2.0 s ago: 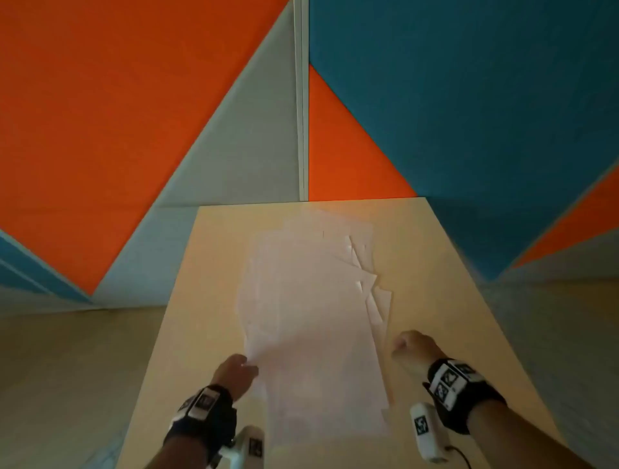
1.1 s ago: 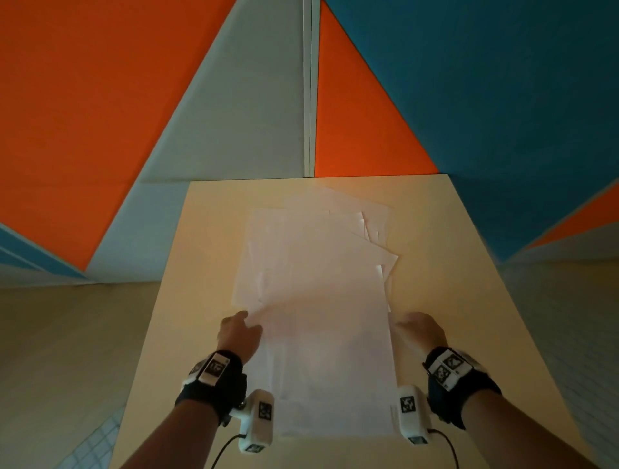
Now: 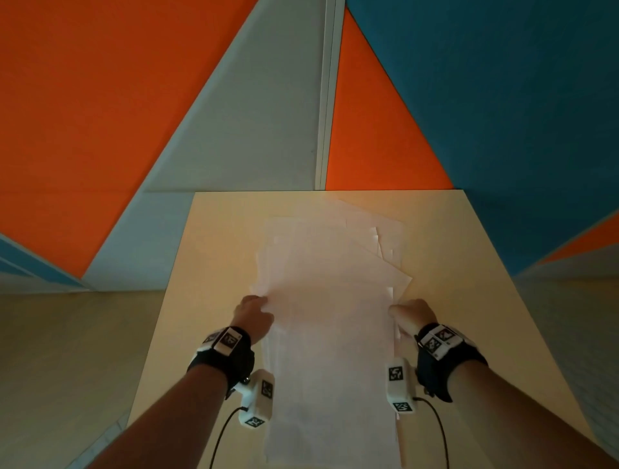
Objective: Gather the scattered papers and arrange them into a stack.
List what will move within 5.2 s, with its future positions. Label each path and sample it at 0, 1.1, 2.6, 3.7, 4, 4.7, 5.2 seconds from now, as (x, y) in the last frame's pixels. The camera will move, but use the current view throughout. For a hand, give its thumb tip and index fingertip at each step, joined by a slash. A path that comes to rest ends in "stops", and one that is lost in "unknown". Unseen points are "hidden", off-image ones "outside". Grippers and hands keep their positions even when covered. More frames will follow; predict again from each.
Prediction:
stack of white paper sheets: (332, 324) (328, 314) (312, 325) (303, 323) (302, 322) (303, 321) (314, 321)
left hand: (269, 316)/(267, 300) (308, 357)/(309, 300) (307, 424)/(334, 364) (306, 423)/(324, 361) (294, 418)/(306, 354) (301, 381)/(306, 328) (271, 321)/(251, 304)
right hand: (393, 315)/(394, 322) (375, 269)/(382, 272) (330, 264)/(329, 239) (328, 276)/(324, 247) (337, 261)/(338, 242) (334, 260)/(343, 238) (364, 317)/(367, 329)

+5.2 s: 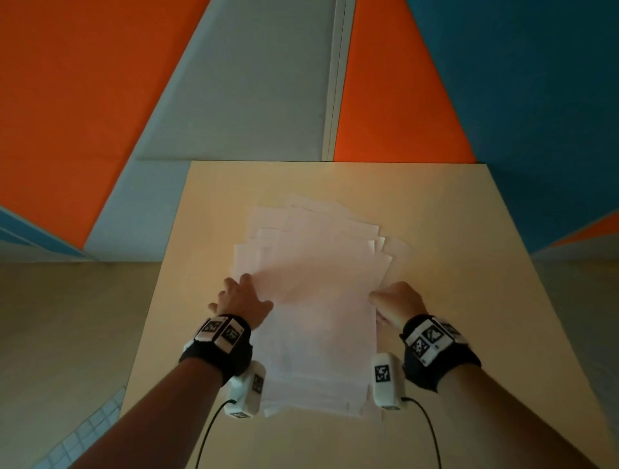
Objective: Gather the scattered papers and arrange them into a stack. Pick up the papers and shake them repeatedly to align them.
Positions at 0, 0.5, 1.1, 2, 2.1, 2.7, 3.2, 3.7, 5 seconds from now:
stack of white paper sheets: (317, 305) (321, 301) (342, 230) (340, 251) (361, 259) (337, 311) (330, 306) stops
left hand: (272, 303)/(251, 284) (287, 299)/(266, 289) (291, 268)/(289, 244) (292, 276)/(285, 252) (279, 292)/(268, 263) (263, 307)/(248, 299) (279, 308)/(271, 292) (282, 314)/(277, 293) (285, 295)/(268, 296)
right hand: (371, 302)/(374, 314) (362, 303)/(371, 309) (378, 263)/(396, 279) (367, 270)/(375, 254) (385, 264)/(391, 253) (382, 324)/(388, 324) (365, 320)/(378, 320) (369, 327)/(374, 316) (372, 325)/(388, 319)

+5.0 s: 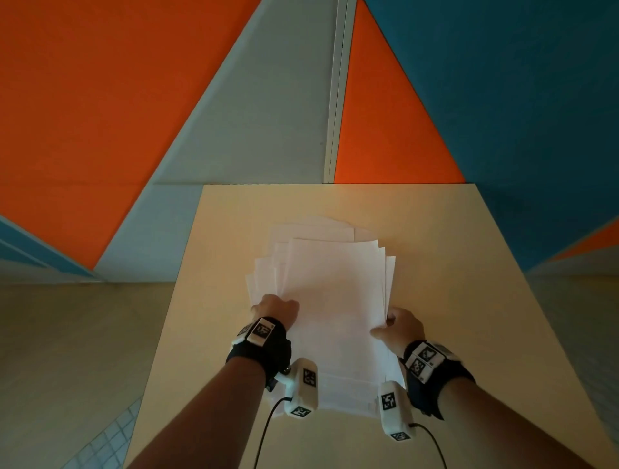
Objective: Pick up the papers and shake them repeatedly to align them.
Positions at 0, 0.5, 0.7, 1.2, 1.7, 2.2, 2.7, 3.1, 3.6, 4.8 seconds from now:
stack of white paper sheets: (332, 314) (332, 313) (331, 313) (340, 261) (339, 257) (336, 282) (357, 272) (349, 319) (335, 322) (335, 260)
left hand: (292, 305)/(276, 308) (294, 300)/(281, 304) (292, 302)/(277, 305) (289, 293)/(297, 265) (287, 269)/(285, 250) (295, 286)/(289, 265) (285, 298)/(275, 269) (277, 313)/(258, 311) (288, 305)/(276, 311) (287, 278)/(294, 265)
right hand: (374, 333)/(388, 327) (375, 332)/(390, 326) (375, 331)/(389, 326) (384, 296)/(390, 286) (364, 284)/(370, 264) (361, 302)/(370, 275) (380, 288)/(385, 275) (383, 322)/(393, 320) (371, 324)/(388, 319) (372, 287)/(392, 256)

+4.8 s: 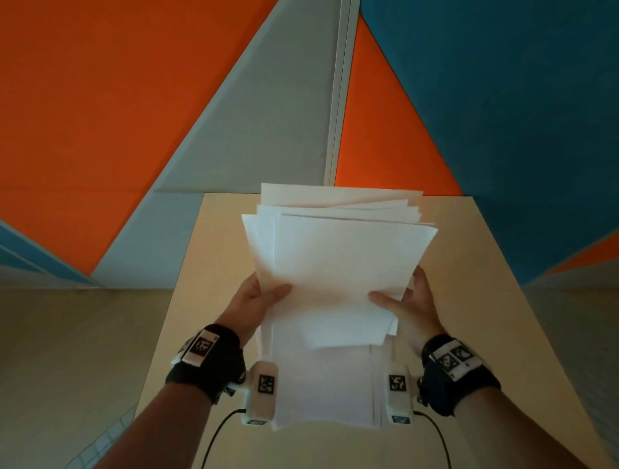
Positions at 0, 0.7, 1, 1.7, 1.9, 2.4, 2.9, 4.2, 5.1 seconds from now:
stack of white paper sheets: (334, 271) (324, 278) (326, 277) (344, 303) (334, 308) (325, 307) (327, 306) (323, 319) (332, 337)
left hand: (286, 288)/(293, 275) (284, 276)/(273, 252) (292, 278)/(284, 255) (258, 319)/(250, 310) (264, 313)/(256, 311) (271, 306)/(262, 307) (278, 304)/(268, 296) (268, 338)/(266, 298) (284, 445)/(306, 354)
right hand: (371, 299)/(390, 268) (352, 296)/(361, 277) (345, 299)/(355, 279) (369, 308)/(374, 297) (359, 312)/(369, 305) (372, 310)/(395, 302) (382, 309)/(391, 306) (352, 255)/(368, 248) (360, 286)/(384, 256)

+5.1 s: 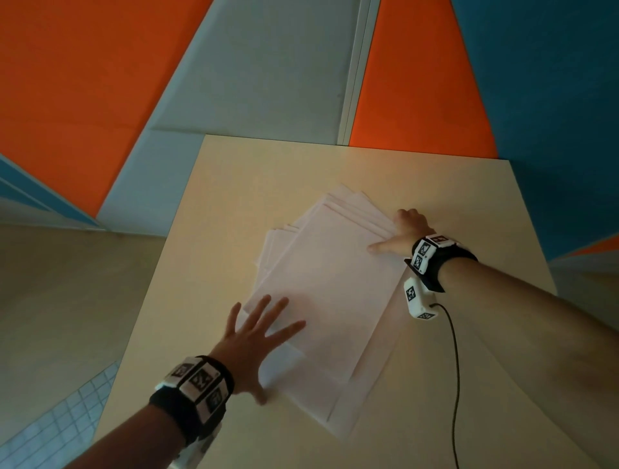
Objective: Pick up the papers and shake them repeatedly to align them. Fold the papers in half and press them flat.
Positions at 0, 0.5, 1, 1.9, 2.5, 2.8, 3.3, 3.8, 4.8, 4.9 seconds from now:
stack of white paper sheets: (331, 300) (325, 301) (320, 289) (325, 295) (323, 297) (321, 300) (326, 304) (337, 260) (369, 244) (373, 248)
left hand: (271, 401)/(301, 316) (274, 373)/(296, 324) (278, 358)/(291, 320) (261, 294)/(256, 278) (274, 273)/(261, 268) (270, 296)/(277, 277) (286, 303)/(292, 286) (280, 280)/(283, 264) (309, 255)/(301, 220) (314, 260)/(305, 215)
right hand: (367, 249)/(397, 220) (364, 253)/(387, 234) (361, 263)/(378, 235) (372, 323)/(381, 326) (393, 330)/(400, 333) (385, 321)/(384, 322) (383, 324)/(380, 318) (374, 289)/(376, 276) (409, 290)/(418, 267) (408, 297)/(417, 273)

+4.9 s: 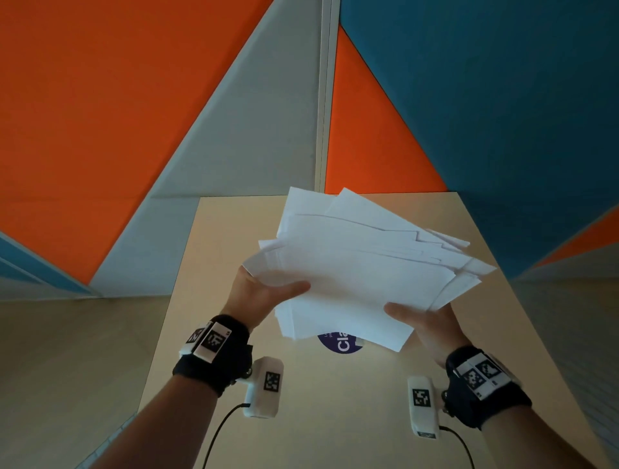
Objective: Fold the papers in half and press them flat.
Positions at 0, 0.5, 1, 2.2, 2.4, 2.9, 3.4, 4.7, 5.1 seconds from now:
stack of white paper sheets: (352, 273) (354, 292) (350, 286) (350, 288) (349, 289) (349, 287) (350, 288) (341, 265) (344, 288)
left hand: (307, 287)/(296, 253) (319, 290)/(297, 260) (310, 277)/(293, 254) (289, 227)/(290, 237) (306, 243)/(299, 247) (298, 236)/(303, 231) (313, 290)/(292, 255) (301, 321)/(298, 308) (283, 267)/(291, 247)
right hand: (387, 310)/(391, 290) (381, 317)/(387, 292) (374, 313)/(383, 286) (373, 303)/(383, 287) (366, 311)/(378, 294) (366, 307)/(375, 291) (362, 312)/(370, 295) (373, 302)/(378, 300) (395, 291)/(392, 284)

